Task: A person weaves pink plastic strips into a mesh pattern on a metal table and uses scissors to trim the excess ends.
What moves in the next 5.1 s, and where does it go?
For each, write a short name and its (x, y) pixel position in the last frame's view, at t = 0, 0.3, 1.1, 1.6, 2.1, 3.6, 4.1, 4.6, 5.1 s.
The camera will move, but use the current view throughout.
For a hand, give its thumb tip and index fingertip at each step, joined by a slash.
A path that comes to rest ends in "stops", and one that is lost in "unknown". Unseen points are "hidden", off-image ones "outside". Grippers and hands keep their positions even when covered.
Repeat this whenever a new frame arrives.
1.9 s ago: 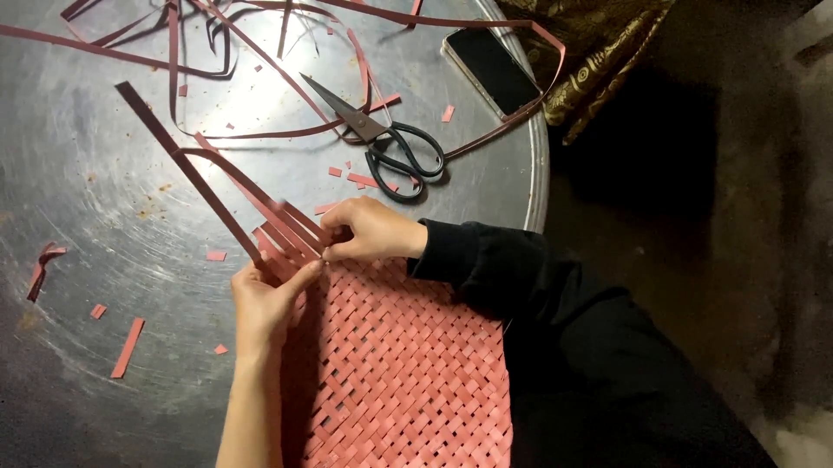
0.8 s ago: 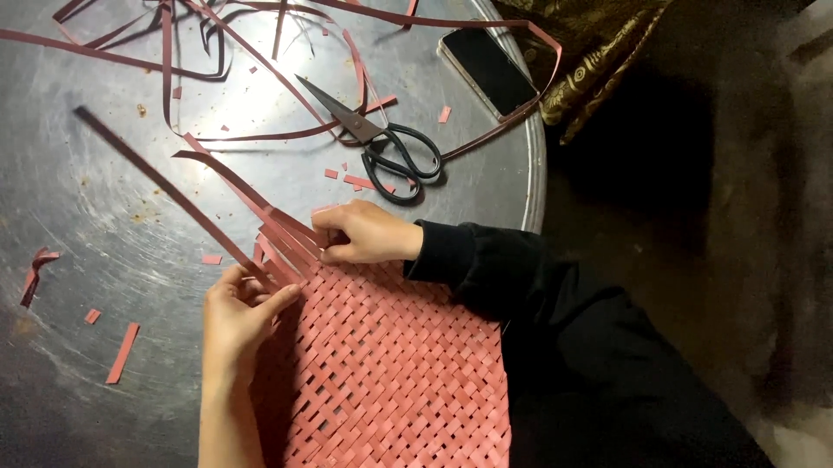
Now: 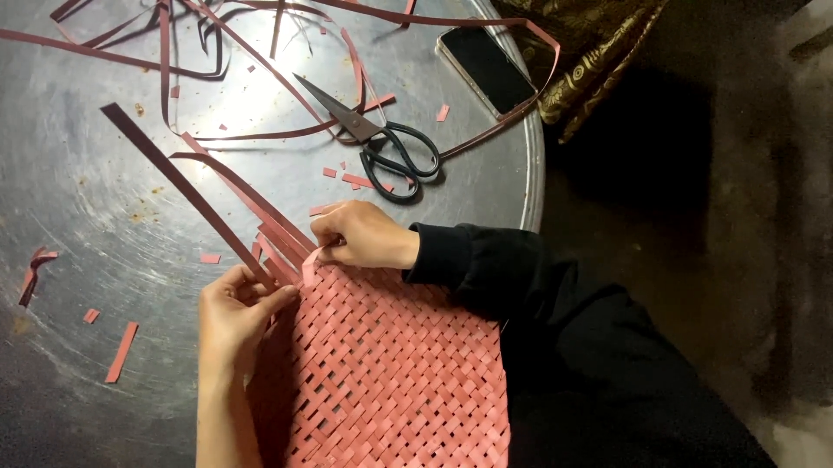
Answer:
left hand: (298, 294)/(278, 285) (293, 293)/(272, 285) (300, 290)/(269, 283) (300, 289)/(281, 293) (295, 288)/(282, 289) (291, 291)/(272, 277) (289, 281)/(283, 284) (294, 280)/(280, 269) (314, 278)/(299, 269)
right hand: (321, 259)/(329, 248) (323, 255)/(325, 244) (300, 276)/(277, 258) (295, 279)/(277, 277) (298, 301)/(304, 292) (292, 255)/(297, 246) (296, 263)/(302, 256) (306, 261)/(316, 242) (296, 250)/(311, 248)

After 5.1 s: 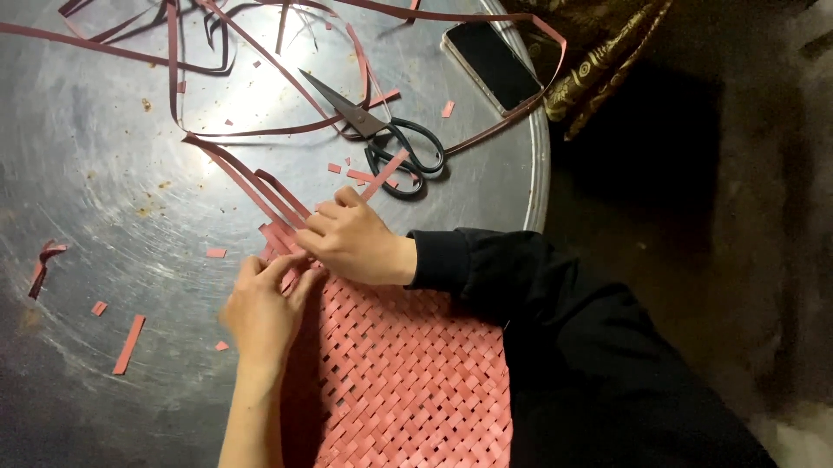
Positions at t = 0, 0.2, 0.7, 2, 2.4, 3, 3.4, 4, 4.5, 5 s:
left hand: (317, 272)/(302, 263) (312, 272)/(297, 272) (299, 273)/(293, 272) (308, 259)/(310, 257) (308, 267)/(320, 258) (308, 266)/(316, 259) (313, 272)/(316, 260) (301, 267)/(311, 259) (313, 267)/(312, 258) (310, 270)/(302, 272)
right hand: (299, 243)/(315, 242) (297, 246)/(309, 253) (299, 260)/(299, 266) (328, 250)/(304, 245) (341, 255)/(314, 232) (307, 247)/(312, 244) (298, 247)/(306, 242) (320, 257)/(302, 256) (326, 276)/(316, 277) (318, 237)/(319, 242)

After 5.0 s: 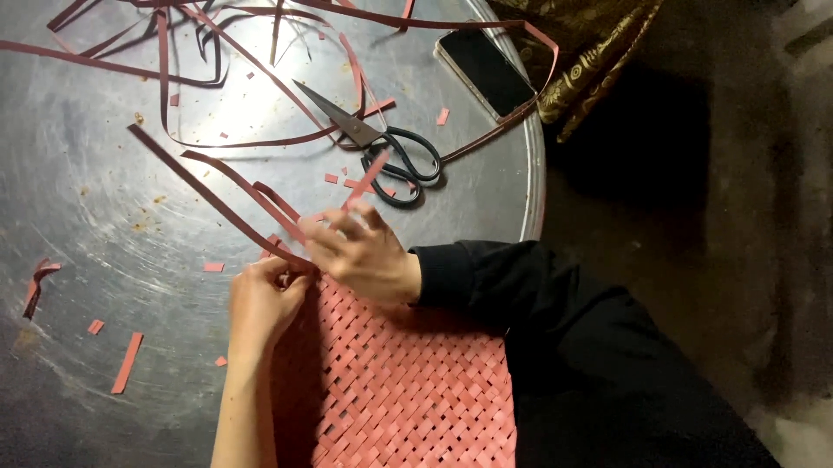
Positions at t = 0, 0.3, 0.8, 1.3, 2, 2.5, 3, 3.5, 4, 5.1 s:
black-handled scissors: (374, 139) (374, 139) (374, 139) (374, 139) (374, 139) (374, 139) (374, 139) (374, 139) (374, 139) (392, 138)
left hand: (310, 278)/(302, 280) (307, 268)/(307, 269) (314, 270)/(314, 264) (316, 269)/(310, 257) (316, 262)/(292, 255) (307, 268)/(314, 254) (308, 273)/(315, 264) (332, 270)/(329, 251) (324, 274)/(322, 261) (325, 273)/(323, 256)
right hand: (317, 246)/(319, 251) (318, 261)/(325, 252) (322, 262)/(326, 253) (327, 254)/(318, 256) (338, 252)/(330, 262) (340, 248)/(335, 258) (338, 248)/(330, 254) (363, 186)/(360, 177) (402, 185)/(398, 191) (430, 171)/(431, 148)

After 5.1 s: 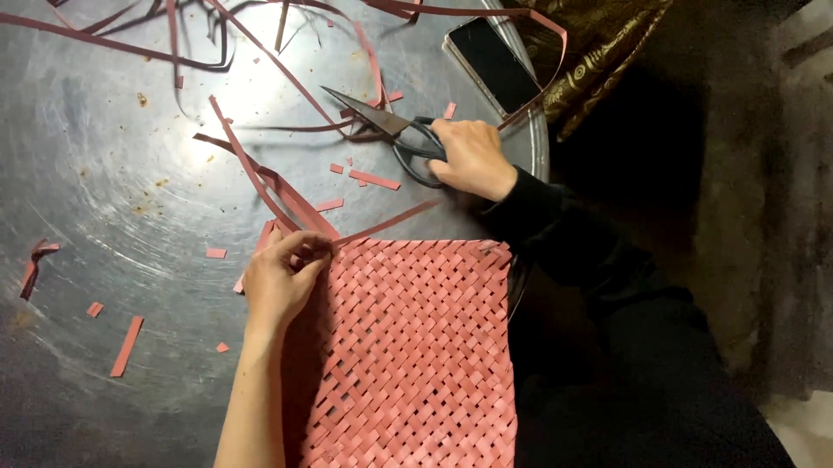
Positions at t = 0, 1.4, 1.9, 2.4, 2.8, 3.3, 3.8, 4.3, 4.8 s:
black-handled scissors: (398, 127) (484, 237) (431, 277) (423, 277) (415, 274) (415, 276) (416, 277) (413, 284) (402, 180)
left hand: (329, 260)/(328, 243) (327, 257)/(322, 239) (327, 255)/(296, 245) (327, 258)/(296, 247) (295, 252)/(302, 237) (322, 264)/(297, 245) (334, 259)/(316, 246) (333, 261)/(321, 249) (326, 266)/(331, 245)
right hand: (435, 162)/(437, 139) (500, 277)/(525, 247) (430, 312)/(467, 298) (422, 313)/(465, 298) (412, 313)/(457, 297) (412, 303)/(456, 297) (413, 304)/(460, 302) (406, 305)/(455, 311) (419, 207)/(439, 199)

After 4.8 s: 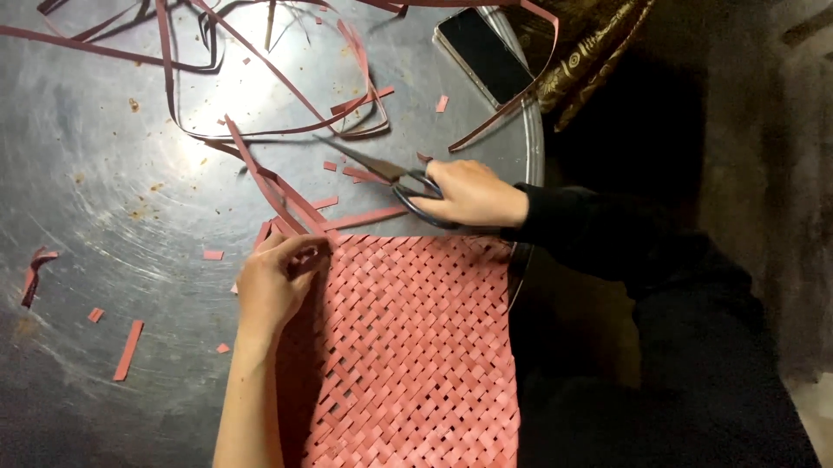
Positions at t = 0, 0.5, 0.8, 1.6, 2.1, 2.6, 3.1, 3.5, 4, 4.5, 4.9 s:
black-handled scissors: (397, 174) (361, 138) stops
pink strip offcut: (375, 216) (375, 216) (344, 206) (365, 176) stops
left hand: (323, 264)/(327, 241) (319, 259)/(324, 251) (318, 260)/(323, 250) (308, 269)/(327, 249) (307, 274)/(331, 257) (316, 255)/(306, 263) (293, 249)/(283, 245) (313, 246)/(307, 235) (315, 269)/(319, 262) (314, 278)/(327, 259) (303, 270)/(297, 260)
right hand: (415, 202)/(436, 193) (382, 174)/(399, 151) (350, 212)/(354, 194) (338, 237)/(331, 230) (335, 237)/(323, 231) (337, 240)/(327, 241) (324, 261)/(321, 236) (323, 251)/(322, 240) (317, 232)/(337, 240) (313, 244)/(319, 237) (323, 247)/(319, 249)

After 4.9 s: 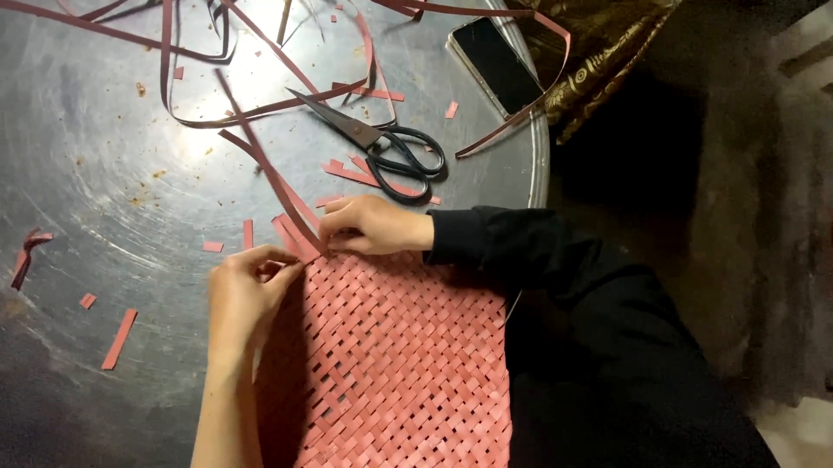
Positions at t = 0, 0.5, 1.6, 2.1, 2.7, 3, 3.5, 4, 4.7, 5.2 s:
black-handled scissors: (371, 138) (371, 138) (371, 138) (371, 138) (372, 139) (382, 129) (403, 301) (390, 306) (381, 307) (402, 300)
left hand: (305, 270)/(299, 260) (298, 278)/(306, 268) (302, 275)/(307, 261) (297, 283)/(304, 269) (297, 280)/(290, 275) (295, 278)/(294, 270) (284, 272)/(284, 268) (286, 271)/(279, 262) (288, 269)/(282, 264) (254, 259)/(243, 243)
right hand: (327, 249)/(322, 251) (329, 245)/(324, 239) (325, 267)/(314, 260) (324, 265)/(300, 251) (414, 176)/(417, 163) (427, 168)/(423, 144) (414, 308)/(435, 342) (389, 295)/(416, 339) (373, 311)/(414, 342) (407, 317)/(420, 326)

